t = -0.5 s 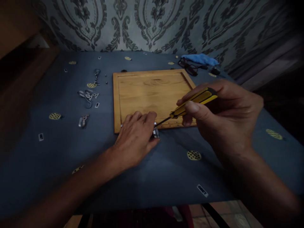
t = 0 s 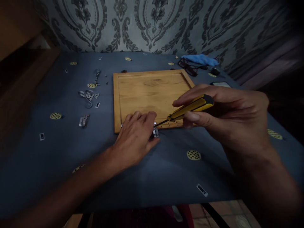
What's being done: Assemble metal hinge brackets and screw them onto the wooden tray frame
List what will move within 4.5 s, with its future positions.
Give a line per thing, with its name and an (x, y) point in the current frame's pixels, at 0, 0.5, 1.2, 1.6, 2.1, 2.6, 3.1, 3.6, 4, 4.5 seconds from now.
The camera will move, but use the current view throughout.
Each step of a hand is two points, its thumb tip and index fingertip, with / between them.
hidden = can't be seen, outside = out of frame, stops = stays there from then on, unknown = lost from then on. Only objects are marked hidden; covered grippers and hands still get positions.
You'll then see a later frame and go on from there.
yellow and black screwdriver: (184, 111) (184, 113) (188, 109) (187, 110) (186, 113) (183, 112) (181, 107) (181, 107) (185, 105) (181, 106)
right hand: (177, 113)/(182, 110) (176, 116)/(180, 106) (174, 107)/(190, 106) (172, 113)/(186, 106) (173, 115)/(182, 100) (176, 116)/(179, 97) (167, 112)/(177, 103) (165, 109)/(187, 110) (171, 104)/(187, 107) (177, 104)/(175, 98)

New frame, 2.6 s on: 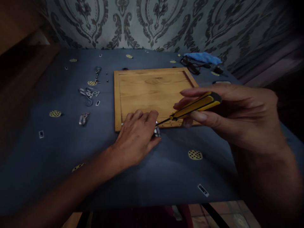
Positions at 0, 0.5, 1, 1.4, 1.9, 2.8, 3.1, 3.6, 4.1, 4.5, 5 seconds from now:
yellow and black screwdriver: (189, 110) (186, 105) (186, 104) (190, 102) (186, 104) (191, 110) (190, 110) (190, 110) (196, 107) (192, 108) (190, 109)
right hand: (181, 114)/(185, 93) (171, 110)/(182, 101) (169, 107)/(192, 108) (176, 102)/(193, 104) (181, 102)/(180, 95) (176, 111)/(187, 102) (181, 111)/(187, 95) (177, 113)/(183, 100) (182, 104)/(197, 102) (175, 109)/(190, 104) (188, 107)/(185, 100)

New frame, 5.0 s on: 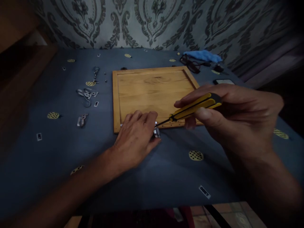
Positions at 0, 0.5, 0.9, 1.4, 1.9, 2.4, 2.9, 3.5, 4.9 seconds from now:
yellow and black screwdriver: (189, 111) (189, 111) (201, 102) (191, 106) (189, 111) (189, 110) (189, 114) (187, 112) (184, 108)
right hand: (187, 109)/(184, 101) (179, 113)/(181, 101) (200, 96)/(205, 93) (184, 102)/(190, 101) (178, 114)/(183, 100) (181, 112)/(179, 103) (173, 117)/(182, 107) (169, 115)/(186, 114) (176, 110)/(178, 108)

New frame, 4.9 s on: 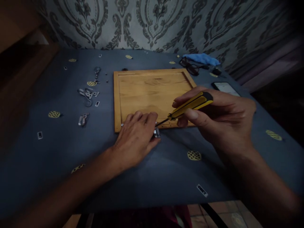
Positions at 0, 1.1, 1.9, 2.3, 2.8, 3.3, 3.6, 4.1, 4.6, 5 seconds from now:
yellow and black screwdriver: (184, 110) (192, 111) (192, 110) (190, 113) (199, 108) (194, 109) (188, 110) (208, 108) (193, 110) (192, 111)
right hand: (177, 111)/(178, 109) (178, 111)/(189, 113) (177, 110)/(188, 112) (178, 115)/(182, 110) (191, 103)/(200, 107) (180, 110)/(189, 109) (182, 111)/(180, 105) (205, 103)/(211, 105) (182, 110)/(196, 109) (184, 109)/(193, 109)

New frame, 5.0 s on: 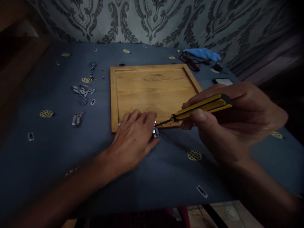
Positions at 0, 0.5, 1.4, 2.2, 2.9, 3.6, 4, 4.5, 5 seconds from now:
yellow and black screwdriver: (194, 111) (193, 114) (190, 112) (192, 112) (192, 108) (191, 111) (191, 113) (189, 112) (224, 97)
right hand: (186, 109)/(195, 109) (184, 113)/(189, 104) (186, 113)/(185, 102) (186, 111)/(188, 100) (184, 106)/(188, 99) (181, 109)/(187, 105) (177, 113)/(187, 109) (174, 114)/(179, 118) (226, 93)/(220, 92)

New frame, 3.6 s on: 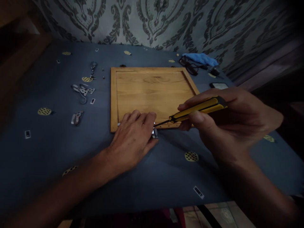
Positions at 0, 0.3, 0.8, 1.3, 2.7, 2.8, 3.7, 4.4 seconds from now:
yellow and black screwdriver: (191, 112) (191, 114) (189, 113) (223, 99) (199, 92) (184, 94) (163, 111) (163, 111)
right hand: (181, 109)/(188, 105) (177, 113)/(188, 109) (174, 115)/(179, 118) (225, 95)/(219, 94) (197, 81)/(204, 85) (192, 85)/(194, 88) (163, 125)/(153, 121) (162, 127)/(150, 127)

